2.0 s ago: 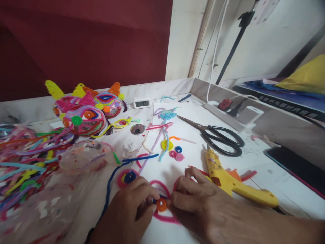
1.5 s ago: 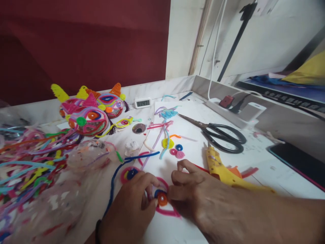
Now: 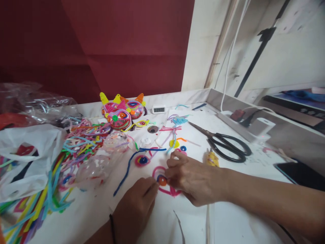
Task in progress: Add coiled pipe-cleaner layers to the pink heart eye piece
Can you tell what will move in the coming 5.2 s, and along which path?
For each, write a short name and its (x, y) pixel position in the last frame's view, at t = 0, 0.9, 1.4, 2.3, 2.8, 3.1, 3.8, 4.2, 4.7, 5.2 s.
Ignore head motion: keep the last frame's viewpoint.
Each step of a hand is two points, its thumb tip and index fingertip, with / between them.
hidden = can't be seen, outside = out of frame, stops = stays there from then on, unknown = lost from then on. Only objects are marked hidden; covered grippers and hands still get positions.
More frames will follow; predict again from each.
left hand: (154, 190)/(165, 188) (149, 195)/(160, 186) (150, 195)/(160, 186) (149, 198)/(160, 186) (148, 195)/(161, 185) (149, 194)/(160, 186) (153, 193)/(162, 185) (151, 190)/(162, 184) (165, 196)/(165, 187) (155, 200)/(166, 192)

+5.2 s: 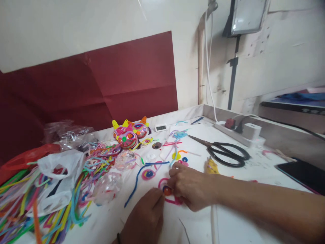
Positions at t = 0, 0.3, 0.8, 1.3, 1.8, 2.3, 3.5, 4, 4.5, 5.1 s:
yellow hot glue gun: (212, 167) (212, 167) (212, 167) (212, 167) (212, 167) (219, 183) (232, 138) (207, 125) (202, 127) (211, 129)
left hand: (162, 208)/(171, 200) (160, 206)/(169, 196) (160, 206)/(168, 194) (157, 203)/(163, 192) (159, 205)/(167, 196) (150, 188)/(154, 183) (131, 175)/(135, 176) (131, 177)/(135, 177) (129, 182)/(136, 181) (129, 182)/(135, 182)
right hand: (183, 201)/(185, 199) (185, 199)/(185, 198) (186, 197)/(187, 199) (197, 190)/(192, 199) (228, 200)/(219, 210) (250, 203)/(232, 191) (243, 143)/(241, 141) (208, 131)/(209, 126) (202, 133)/(203, 130) (228, 152)/(231, 151)

